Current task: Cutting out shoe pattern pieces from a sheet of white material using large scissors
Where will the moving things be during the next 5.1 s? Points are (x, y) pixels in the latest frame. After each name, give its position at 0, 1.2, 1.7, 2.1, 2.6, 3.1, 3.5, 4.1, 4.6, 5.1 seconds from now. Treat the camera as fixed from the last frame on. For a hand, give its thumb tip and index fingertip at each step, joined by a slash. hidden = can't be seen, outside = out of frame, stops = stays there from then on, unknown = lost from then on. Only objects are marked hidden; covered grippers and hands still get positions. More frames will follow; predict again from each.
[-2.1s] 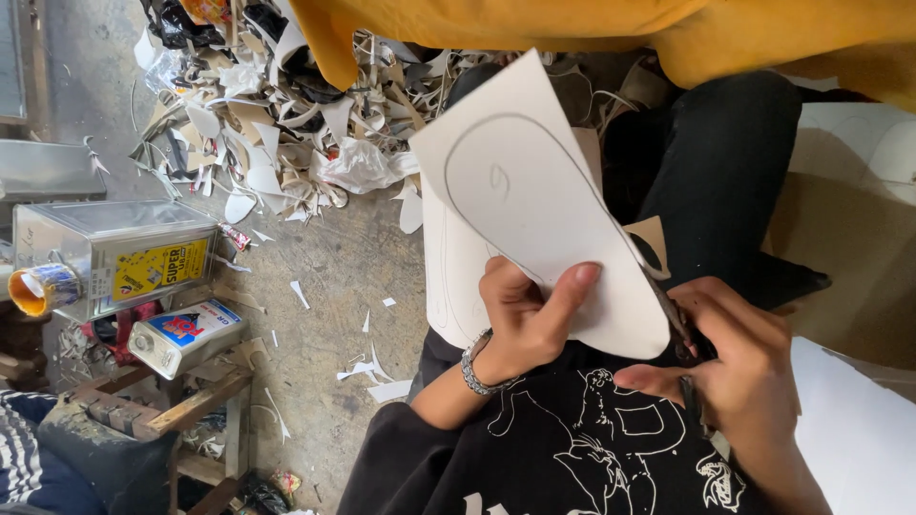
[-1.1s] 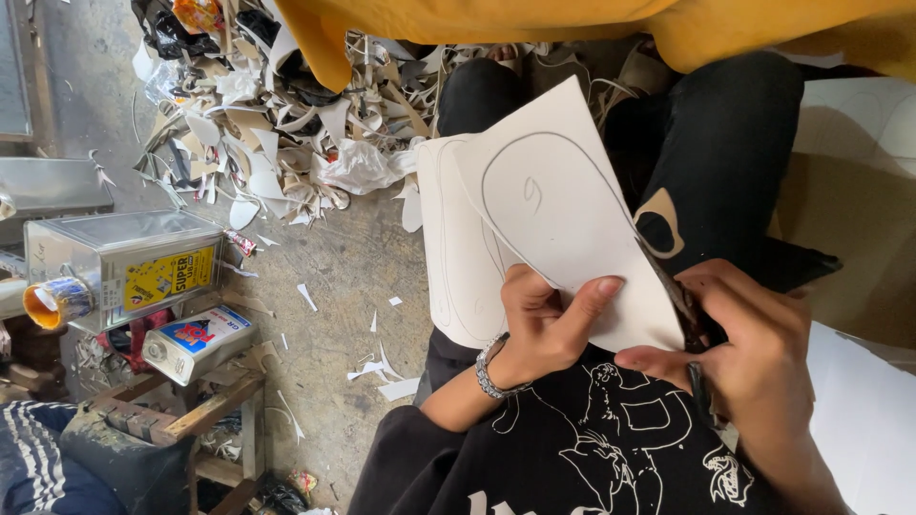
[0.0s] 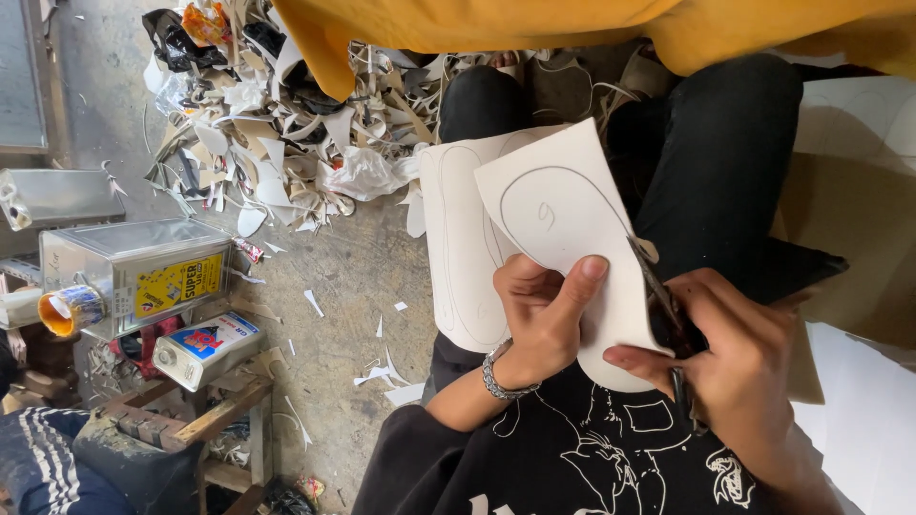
large black-handled scissors: (667, 318) (674, 312) (672, 308) (669, 310) (679, 306) (680, 309) (684, 310) (690, 271) (662, 276) (660, 285)
white insole pattern piece: (580, 250) (596, 242) (603, 256) (600, 269) (608, 275) (611, 288) (602, 290) (554, 290) (531, 263) (540, 268)
left hand: (594, 260)/(590, 272) (611, 234)/(602, 241) (615, 257)/(607, 254) (617, 263)/(605, 288) (627, 265)/(625, 263) (633, 279)/(644, 264) (628, 287)/(635, 277) (534, 292)/(571, 281) (625, 219)/(618, 280) (608, 238)/(633, 277)
right hand: (603, 354)/(671, 323) (604, 339)/(674, 311) (606, 341)/(676, 306) (602, 346)/(665, 286) (607, 344)/(671, 300) (615, 352)/(670, 288) (621, 360)/(689, 295) (624, 298)/(679, 273) (603, 300)/(651, 279) (597, 320)/(642, 277)

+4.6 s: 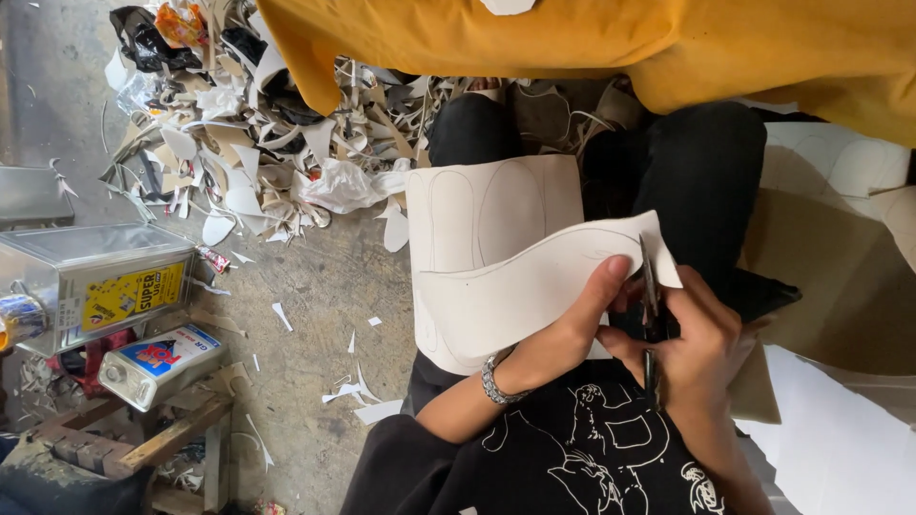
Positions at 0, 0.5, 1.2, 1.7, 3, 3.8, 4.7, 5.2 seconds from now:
large black-handled scissors: (650, 306) (650, 317) (661, 326) (659, 333) (670, 344) (671, 343) (667, 345) (674, 350)
white insole pattern piece: (530, 293) (539, 298) (528, 300) (522, 294) (511, 261) (528, 247) (525, 235) (541, 242)
left hand: (624, 255)/(613, 312) (609, 273)/(628, 309) (618, 301)/(614, 284) (616, 299)/(577, 317) (614, 322)/(625, 309) (608, 326)/(615, 321) (600, 296)/(602, 340) (614, 309)/(625, 332)
right hand: (595, 328)/(638, 308) (592, 350)/(631, 306) (598, 372)/(642, 310) (594, 377)/(638, 317) (618, 408)/(654, 335) (610, 397)/(648, 327) (605, 392)/(667, 346) (610, 386)/(660, 327)

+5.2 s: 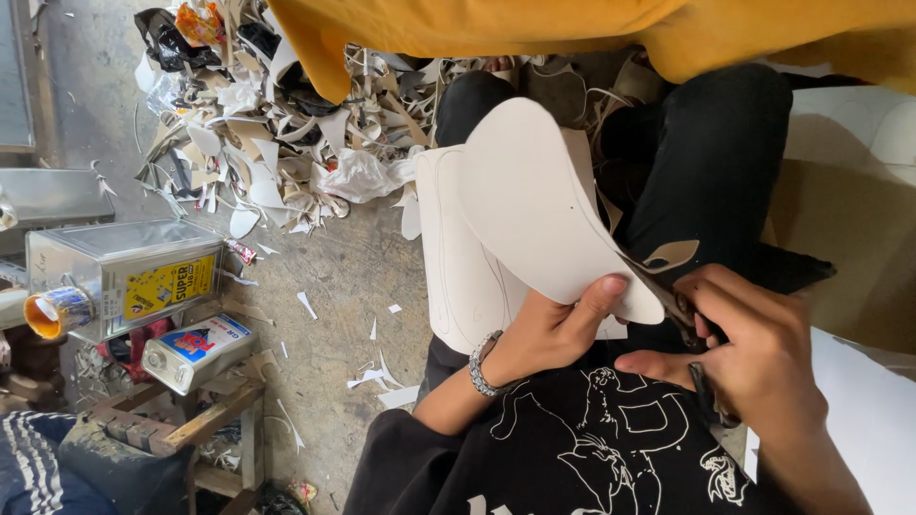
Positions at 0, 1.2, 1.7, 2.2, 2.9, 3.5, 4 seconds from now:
white insole pattern piece: (544, 217) (543, 209) (549, 214) (573, 208) (552, 214) (554, 223) (580, 224)
left hand: (618, 282)/(632, 307) (588, 273)/(571, 317) (601, 283)/(585, 324) (602, 282)/(589, 311) (588, 250)/(557, 304) (601, 264)/(570, 316) (622, 268)/(577, 318)
right hand: (616, 361)/(669, 301) (603, 381)/(660, 316) (610, 384)/(659, 316) (616, 372)/(658, 326) (604, 361)/(659, 309) (610, 358)/(661, 306) (625, 360)/(676, 301)

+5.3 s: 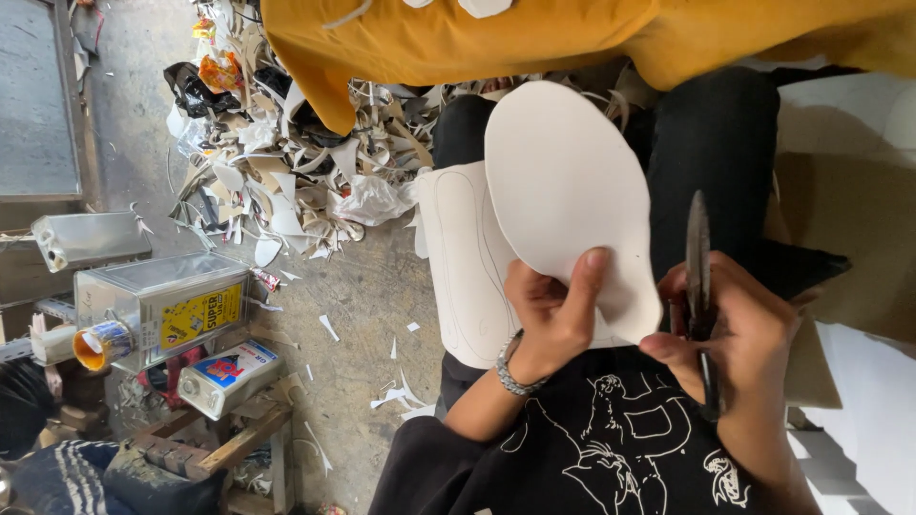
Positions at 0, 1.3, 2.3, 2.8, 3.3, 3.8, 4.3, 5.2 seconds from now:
large black-handled scissors: (698, 293) (651, 186) (645, 191) (714, 158) (773, 188) (674, 360) (659, 333) (665, 329)
white insole pattern piece: (575, 207) outside (414, 1) (414, 1) hidden hidden hidden hidden
white sheet with traced insole outlines: (469, 272) (469, 272) (513, 274) (551, 190) (553, 191) (563, 185) (553, 188) (551, 207)
left hand: (595, 252)/(571, 297) outside (515, 184)/(513, 177) (608, 252)/(596, 266) (598, 277)/(633, 313) (615, 283)/(626, 315) (613, 282)/(625, 321) (615, 293)/(629, 328)
right hand: (644, 343)/(668, 307) (620, 190)/(615, 199) (618, 194)/(606, 188) (670, 168)/(689, 174) (729, 191)/(730, 166) (662, 375)/(644, 360) (629, 342)/(640, 350) (630, 336)/(649, 342)

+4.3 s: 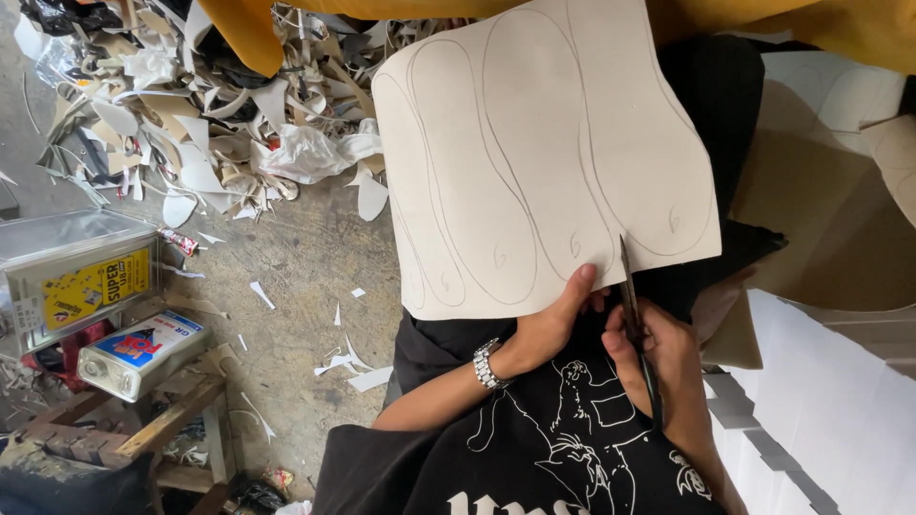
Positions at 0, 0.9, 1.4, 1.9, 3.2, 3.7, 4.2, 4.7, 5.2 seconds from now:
large black-handled scissors: (633, 318) (635, 311) (632, 315) (634, 311) (625, 307) (621, 310) (622, 294) (620, 274) (616, 269)
white sheet with traced insole outlines: (544, 164) (537, 186) (534, 185) (536, 194) (532, 188) (535, 191) (542, 193) (553, 194) (552, 199)
left hand: (591, 265)/(598, 305) (589, 275)/(600, 311) (587, 272)/(592, 316) (593, 284)/(590, 327) (582, 294)/(584, 339) (575, 305)/(576, 344) (594, 316)/(608, 309) (612, 325)/(622, 309) (600, 341)/(608, 325)
right hand: (604, 328)/(610, 333) (601, 319)/(617, 323) (608, 319)/(609, 339) (616, 321)/(609, 331) (584, 306)/(600, 321) (585, 314)/(599, 328) (583, 278)/(590, 299) (594, 255)/(590, 277) (585, 248)/(593, 277)

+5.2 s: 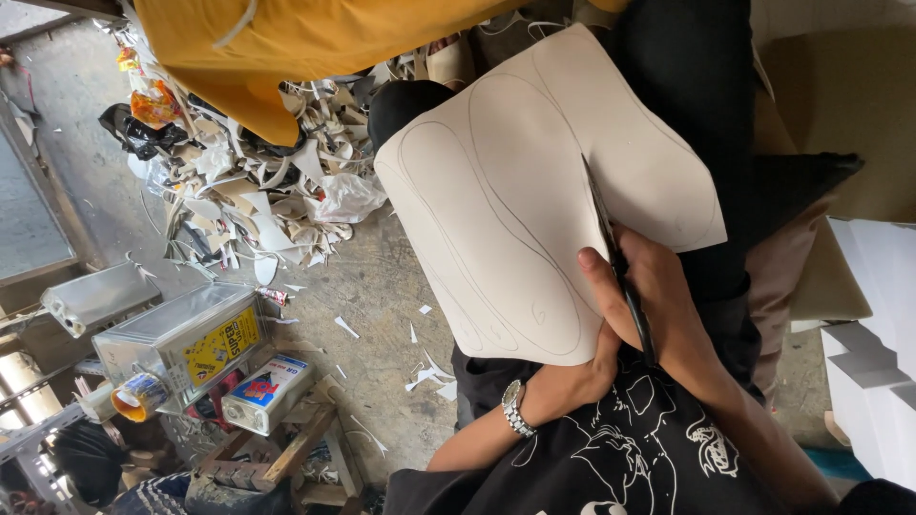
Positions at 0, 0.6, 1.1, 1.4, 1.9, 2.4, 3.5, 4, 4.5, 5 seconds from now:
large black-handled scissors: (614, 255) (609, 243) (609, 238) (618, 243) (615, 225) (613, 200) (618, 180) (605, 172) (599, 162) (595, 146)
white sheet with traced insole outlines: (541, 197) (540, 196) (541, 200) (536, 195) (535, 179) (515, 170) (514, 179) (479, 186) (483, 192) (475, 208)
left hand: (616, 330)/(630, 311) (623, 324)/(630, 350) (634, 352)/(662, 337) (621, 470)/(646, 426) (568, 79)/(527, 82) (555, 63)/(491, 77) (563, 72)/(488, 77) (479, 52)/(498, 83) (490, 39)/(520, 52) (473, 22)/(508, 24)
right hand: (573, 243)/(596, 266) (575, 241)/(593, 254) (572, 242)/(598, 254) (586, 239)/(610, 256) (577, 240)/(610, 228) (571, 225)/(629, 222) (572, 203)/(623, 196) (557, 194)/(620, 190) (549, 179)/(610, 179) (545, 167)/(600, 159)

